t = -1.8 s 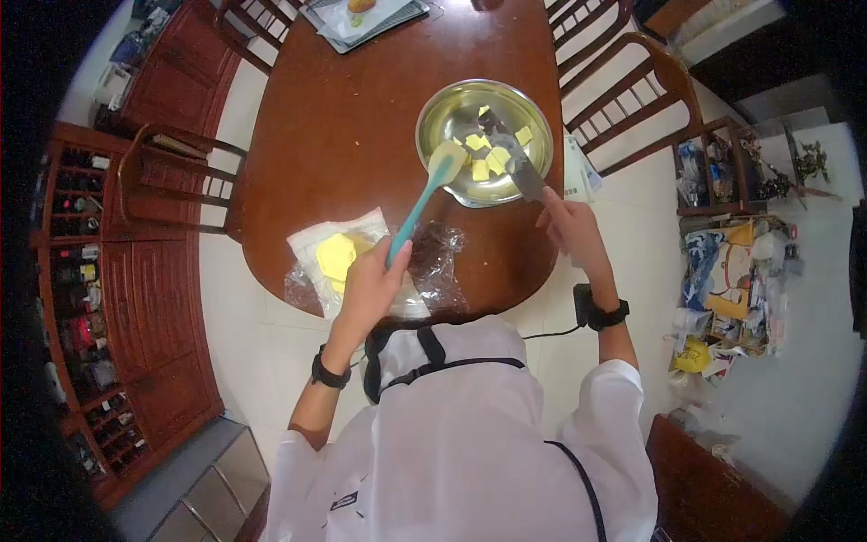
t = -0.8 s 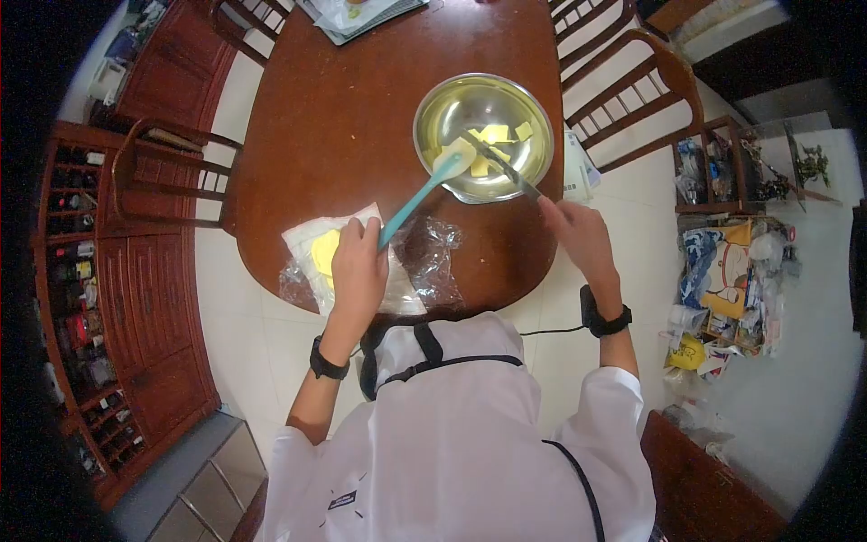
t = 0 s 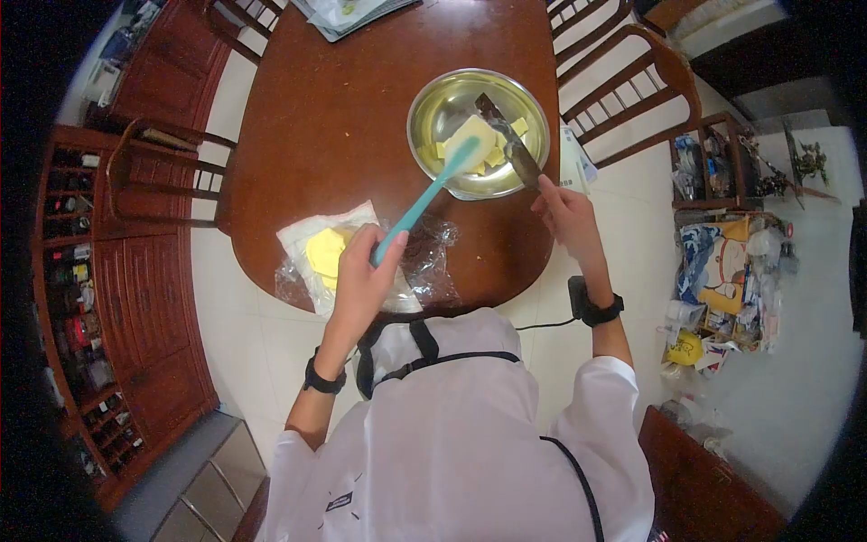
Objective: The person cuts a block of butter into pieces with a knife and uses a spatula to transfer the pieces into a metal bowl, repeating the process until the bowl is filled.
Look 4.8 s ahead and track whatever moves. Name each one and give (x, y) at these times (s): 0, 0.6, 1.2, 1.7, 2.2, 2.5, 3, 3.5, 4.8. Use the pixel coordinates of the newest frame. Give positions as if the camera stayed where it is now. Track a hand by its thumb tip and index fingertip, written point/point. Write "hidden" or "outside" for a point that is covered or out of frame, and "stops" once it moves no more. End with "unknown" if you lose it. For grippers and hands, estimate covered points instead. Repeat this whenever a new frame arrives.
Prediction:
teal-handled silicone spatula: (432, 191) (449, 199) (445, 190) (463, 197) (421, 176) (421, 182) (404, 189) (422, 183) (297, 347)
steel knife: (516, 152) (515, 149) (512, 152) (480, 164) (511, 151) (496, 174) (513, 150) (515, 162) (351, 266)
left hand: (402, 237)/(382, 254) (423, 230)/(404, 254) (421, 221)/(404, 246) (450, 215)/(432, 233) (390, 220)/(387, 201) (396, 223)/(389, 204) (382, 237)/(377, 226) (401, 224)/(396, 213) (317, 373)/(334, 377)
right hand: (545, 180)/(540, 214) (543, 181)/(543, 209) (539, 185)/(548, 207) (503, 197)/(516, 202) (544, 194)/(546, 205) (526, 205)/(542, 215) (545, 182)/(540, 211) (547, 191)/(538, 224) (385, 272)/(405, 265)

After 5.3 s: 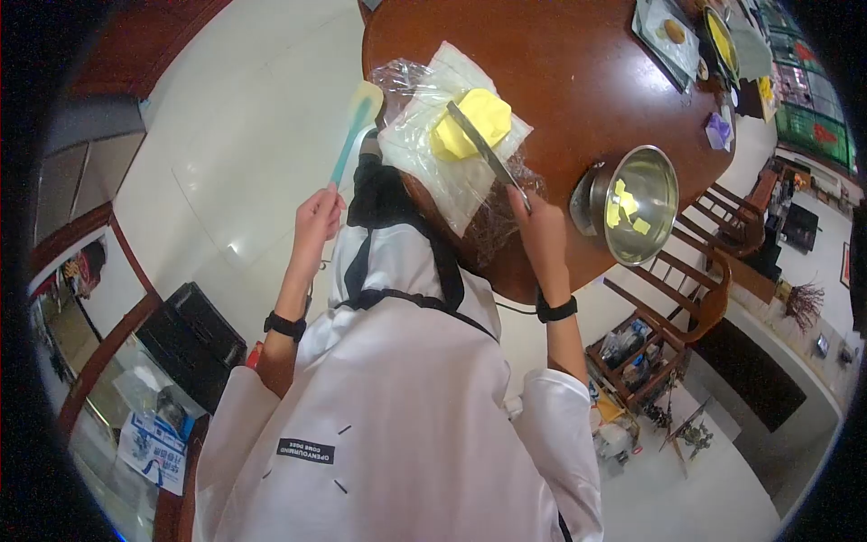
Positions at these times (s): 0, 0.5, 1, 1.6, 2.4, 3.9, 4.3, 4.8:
teal-handled silicone spatula: (349, 141) (367, 151) (386, 178) (387, 186) (385, 183) (663, 264) (668, 261) (653, 248)
steel knife: (488, 152) (487, 152) (485, 152) (482, 151) (473, 146) (671, 270) (674, 271) (666, 263)
left hand: (333, 186)/(341, 209) (343, 194)/(350, 220) (356, 215)/(359, 242) (361, 217)/(359, 246) (362, 213)/(358, 244) (632, 253)/(600, 276) (640, 253)/(604, 273) (635, 237)/(608, 254)
right hand: (511, 193)/(521, 204) (509, 194)/(518, 202) (509, 191)/(515, 198) (505, 188)/(511, 199) (495, 182)/(505, 202) (659, 301)/(645, 303) (663, 301)/(651, 302) (646, 292)/(646, 296)

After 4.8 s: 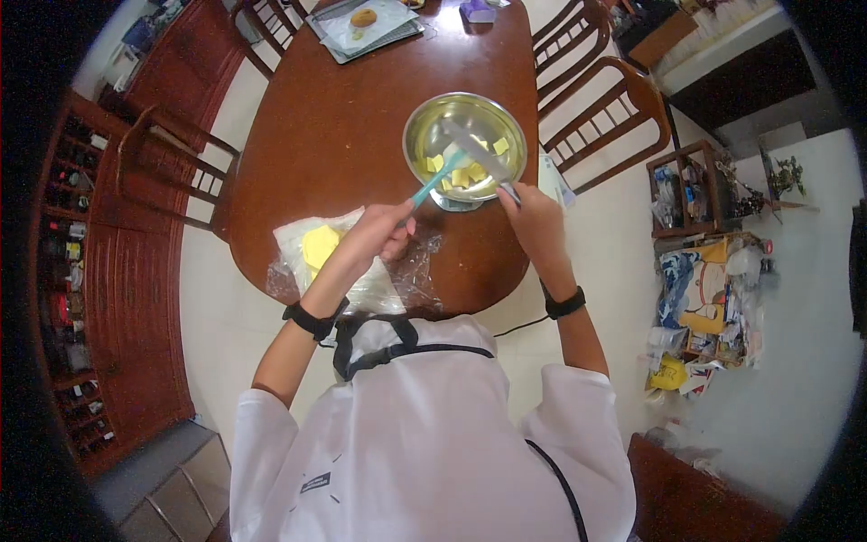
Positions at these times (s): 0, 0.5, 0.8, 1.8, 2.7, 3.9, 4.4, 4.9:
teal-handled silicone spatula: (432, 183) (411, 184) (399, 187) (404, 181) (258, 329) (259, 339) stops
steel knife: (486, 160) (494, 158) (479, 181) (496, 181) (338, 243) (345, 272) stops
left hand: (410, 199)/(408, 230) (396, 211)/(384, 216) (386, 213)/(374, 212) (393, 206)/(381, 210) (271, 357)/(293, 363) (265, 362)/(283, 370) stops
right hand: (501, 193)/(513, 191) (512, 196)/(516, 200) (509, 207)/(518, 209) (522, 192)/(514, 220) (371, 254)/(396, 262) (367, 293)/(386, 297) stops

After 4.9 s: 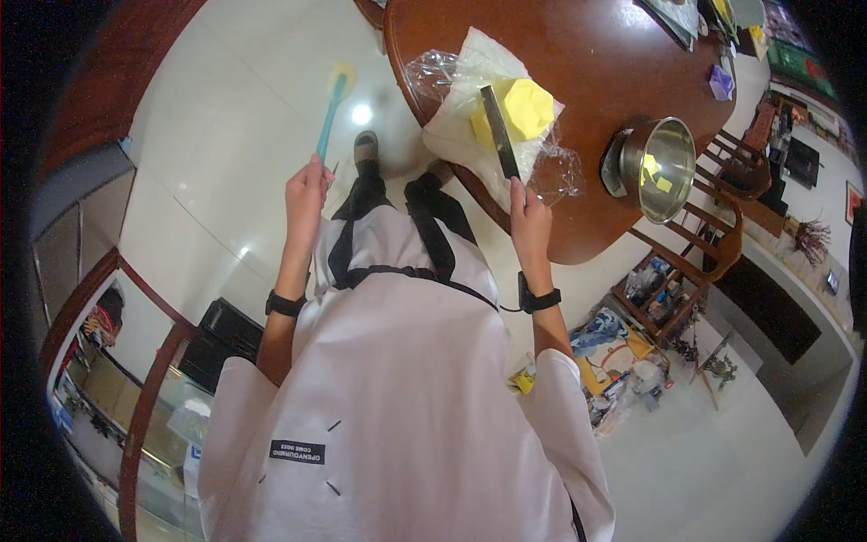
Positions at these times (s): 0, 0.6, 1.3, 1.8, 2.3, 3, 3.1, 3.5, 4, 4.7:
teal-handled silicone spatula: (328, 122) (325, 123) (321, 125) (313, 124) (543, 171) (675, 219) (675, 218) (673, 211) (682, 214) (670, 205)
steel knife: (503, 140) (496, 142) (489, 140) (493, 141) (609, 168) (676, 204) (676, 203) (669, 200) (675, 201) (685, 227)
small yellow butter piece: hidden (481, 126) (477, 126) (483, 128) (611, 151) hidden hidden hidden hidden hidden
left hand: (315, 155)/(332, 181) (312, 157)/(329, 183) (309, 160)/(323, 183) (303, 162)/(318, 188) (485, 199)/(459, 234) (654, 230)/(636, 257) (656, 229)/(638, 255) (655, 221)/(640, 243) (671, 210)/(661, 227) (650, 217)/(646, 209)
right hand: (515, 184)/(516, 204) (503, 183)/(508, 199) (495, 178)/(500, 193) (497, 179)/(487, 207) (613, 215)/(588, 240) (674, 242)/(656, 249) (674, 240)/(657, 247) (665, 233)/(658, 243) (671, 237)/(668, 242) (679, 258)/(666, 263)

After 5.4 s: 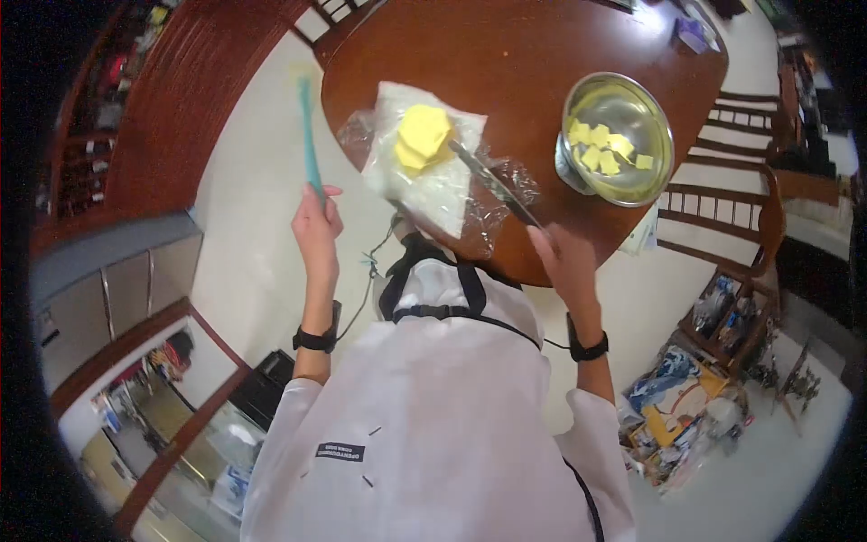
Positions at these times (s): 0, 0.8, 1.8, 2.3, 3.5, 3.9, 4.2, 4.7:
teal-handled silicone spatula: (309, 141) (276, 224) (277, 225) hidden (590, 185) (614, 184) (622, 169) (615, 174)
steel knife: (499, 188) (432, 182) (432, 185) (425, 187) (627, 189) (639, 189) stops
small yellow butter piece: hidden hidden (404, 167) (401, 169) (632, 150) (647, 150) hidden hidden
left hand: (313, 186)/(341, 195) (274, 256)/(300, 263) (276, 256)/(300, 263) unknown
right hand: (536, 231)/(548, 242) (457, 215)/(477, 221) (453, 216)/(472, 224) (441, 220)/(455, 223) (624, 230)/(607, 256) (636, 219)/(620, 245) (634, 219)/(619, 236) (635, 217)/(618, 234)

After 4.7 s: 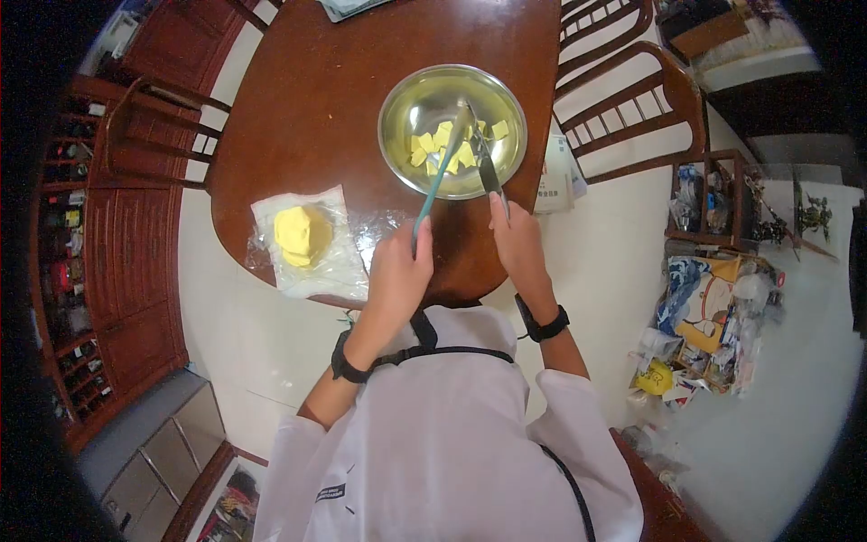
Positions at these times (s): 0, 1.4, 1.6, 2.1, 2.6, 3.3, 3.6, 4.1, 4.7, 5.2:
teal-handled silicone spatula: (438, 179) (405, 183) (346, 203) (223, 349) (233, 350) (232, 348) (230, 351) (228, 355) (228, 358) (238, 317)
steel knife: (485, 161) (540, 140) (500, 143) (314, 266) (320, 261) (324, 266) (329, 265) (327, 266) (327, 268) (328, 254)
small yellow butter piece: hidden hidden hidden hidden hidden hidden (300, 261) (300, 261) (304, 264) (300, 240)
left hand: (424, 224)/(419, 241) (386, 221)/(395, 254) (331, 258)/(351, 285) (241, 373)/(262, 379) (248, 372)/(267, 379) (248, 372)/(267, 379) (247, 376)/(265, 382) (243, 378)/(261, 385) (242, 381)/(260, 388) (243, 359)/(263, 376)
right hand: (497, 197)/(497, 220) (543, 186)/(525, 212) (513, 195)/(500, 226) (344, 283)/(367, 285) (346, 279)/(370, 283) (350, 286)/(370, 285) (353, 286)/(370, 284) (351, 289)/(365, 286) (347, 290)/(368, 291) (353, 283)/(368, 310)

